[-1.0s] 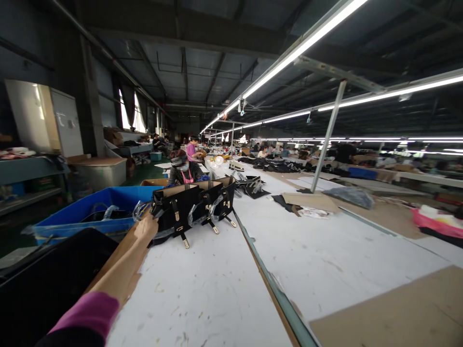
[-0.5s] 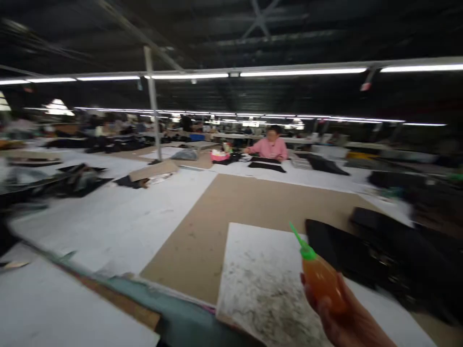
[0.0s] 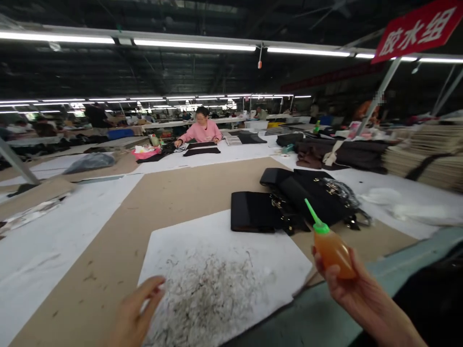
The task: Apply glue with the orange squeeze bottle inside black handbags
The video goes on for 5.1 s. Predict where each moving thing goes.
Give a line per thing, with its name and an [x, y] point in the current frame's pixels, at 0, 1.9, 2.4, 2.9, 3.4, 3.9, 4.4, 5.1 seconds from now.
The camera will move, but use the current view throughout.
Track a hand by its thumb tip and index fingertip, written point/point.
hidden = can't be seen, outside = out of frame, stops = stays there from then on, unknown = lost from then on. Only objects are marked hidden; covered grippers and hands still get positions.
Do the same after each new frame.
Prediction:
orange squeeze bottle with green nozzle: [333, 254] [258, 187] [233, 184] [219, 216] [197, 228] [251, 175] [245, 187] [247, 187]
black handbag with plastic-wrapped handles: [260, 212] [227, 270] [227, 266] [235, 300] [242, 309] [235, 245] [217, 256] [219, 255]
right hand: [340, 255]/[323, 242] [271, 174]/[253, 177] [240, 173]/[230, 176] [226, 202]/[214, 206] [211, 210]/[192, 214] [262, 161]/[246, 164] [253, 174]/[244, 175] [256, 177]/[245, 178]

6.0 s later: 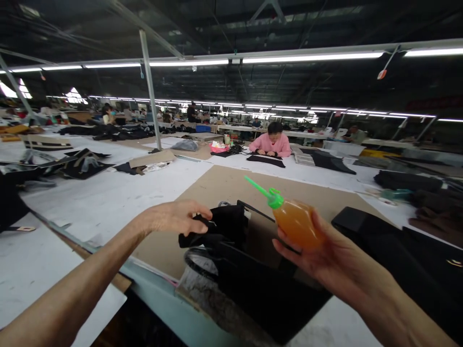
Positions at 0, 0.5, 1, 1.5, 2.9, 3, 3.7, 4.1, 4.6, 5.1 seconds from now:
orange squeeze bottle with green nozzle: [298, 225] [310, 227] [312, 229] [352, 253] [361, 250] [364, 250] [356, 258] [360, 254] [361, 262] [347, 274]
black handbag with plastic-wrapped handles: [257, 273] [264, 269] [263, 266] [272, 273] [235, 266] stops
left hand: [208, 230]/[213, 226] [253, 230]/[240, 223] [244, 223]/[243, 217] [243, 209]/[246, 208] [262, 212]/[266, 215] [261, 212]/[266, 215] [263, 214]/[266, 216] [263, 217]/[266, 218] stops
right hand: [309, 212]/[293, 209] [319, 216]/[306, 212] [323, 216]/[306, 213] [377, 245]/[342, 231] [366, 258]/[373, 234] [366, 258]/[374, 235] [361, 268]/[367, 244] [362, 263]/[371, 241] [363, 272]/[372, 249] [350, 283]/[354, 259]

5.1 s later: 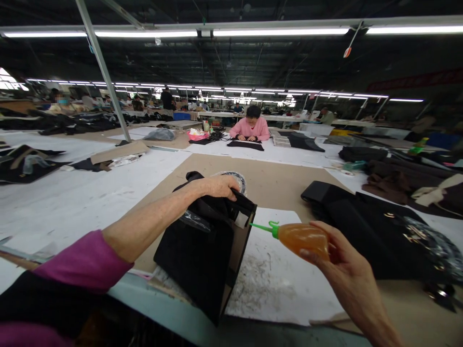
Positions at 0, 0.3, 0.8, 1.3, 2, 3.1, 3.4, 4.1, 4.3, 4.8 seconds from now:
orange squeeze bottle with green nozzle: [302, 239] [296, 255] [286, 276] [279, 289] [272, 245] [254, 240] [253, 243] [252, 255] [250, 261] [245, 281]
black handbag with plastic-wrapped handles: [204, 249] [205, 247] [205, 242] [205, 241] [191, 219] [182, 242] [179, 246] [176, 251] stops
left hand: [233, 200]/[235, 202] [233, 201]/[236, 202] [232, 202]/[235, 203] [231, 203]/[233, 206] [205, 196]/[213, 196] [198, 213]/[209, 208] [194, 219]/[206, 214] [191, 223]/[203, 218] stops
right hand: [303, 247]/[309, 225] [297, 262]/[302, 240] [287, 283]/[291, 259] [279, 294]/[282, 270] [275, 244]/[276, 235] [253, 241]/[257, 230] [254, 242]/[256, 233] [253, 251]/[252, 245] [252, 259]/[250, 252] [248, 280]/[246, 266]

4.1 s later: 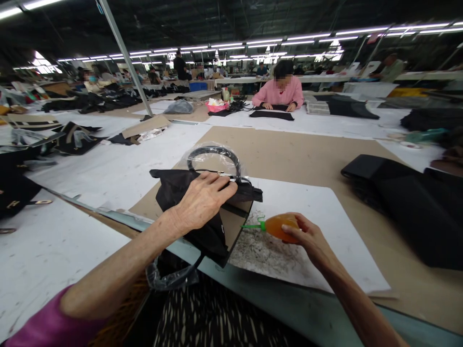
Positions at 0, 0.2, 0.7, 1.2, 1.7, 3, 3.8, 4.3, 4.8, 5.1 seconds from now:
orange squeeze bottle with green nozzle: [282, 227] [281, 233] [276, 250] [280, 263] [281, 263] [297, 230] outside [455, 276] [437, 271] [425, 268]
black handbag with plastic-wrapped handles: [208, 217] [208, 217] [207, 217] [208, 216] [208, 216] [209, 213] [220, 156] [230, 184] [242, 218] [247, 223]
left hand: [221, 193]/[233, 188] [221, 192]/[233, 188] [221, 193]/[233, 188] [222, 191]/[234, 187] [224, 191]/[234, 187] [222, 184]/[233, 178] [266, 170]/[267, 169] unknown
right hand: [284, 224]/[282, 218] [284, 231]/[280, 224] [280, 250]/[276, 237] [285, 261]/[279, 249] [285, 257]/[278, 250] [296, 237]/[300, 218] outside unknown

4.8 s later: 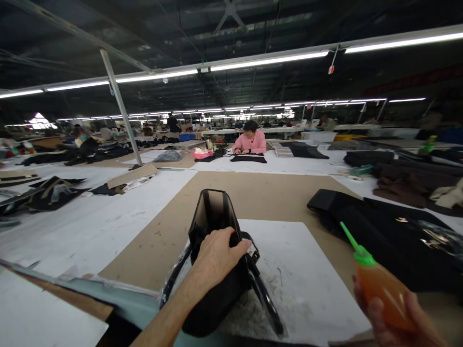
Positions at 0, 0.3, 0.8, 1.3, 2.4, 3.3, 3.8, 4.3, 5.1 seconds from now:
orange squeeze bottle with green nozzle: [378, 290] [370, 289] [321, 209] [284, 199] [277, 200] [275, 201] [280, 203] [303, 218] [310, 231]
black handbag with plastic-wrapped handles: [216, 260] [216, 263] [222, 270] [225, 265] [232, 262] [239, 259] [236, 261] [236, 244] [204, 252]
left hand: [244, 240]/[234, 239] [223, 249]/[231, 258] [214, 237]/[222, 241] [228, 232]/[216, 241] [225, 226]/[219, 223] [237, 220]/[224, 218] [221, 223]/[223, 222] [224, 196]/[223, 196] [226, 215]/[230, 213]

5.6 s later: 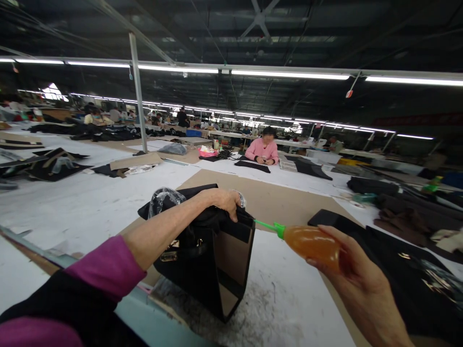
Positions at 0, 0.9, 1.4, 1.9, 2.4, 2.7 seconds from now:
orange squeeze bottle with green nozzle: [313, 247] [311, 249] [302, 264] [294, 288] [285, 306] [286, 301]
right hand: [312, 255]/[318, 230] [310, 258]/[317, 235] [303, 273]/[306, 250] [293, 295]/[296, 273] [284, 314]/[286, 291] [289, 301]/[289, 285]

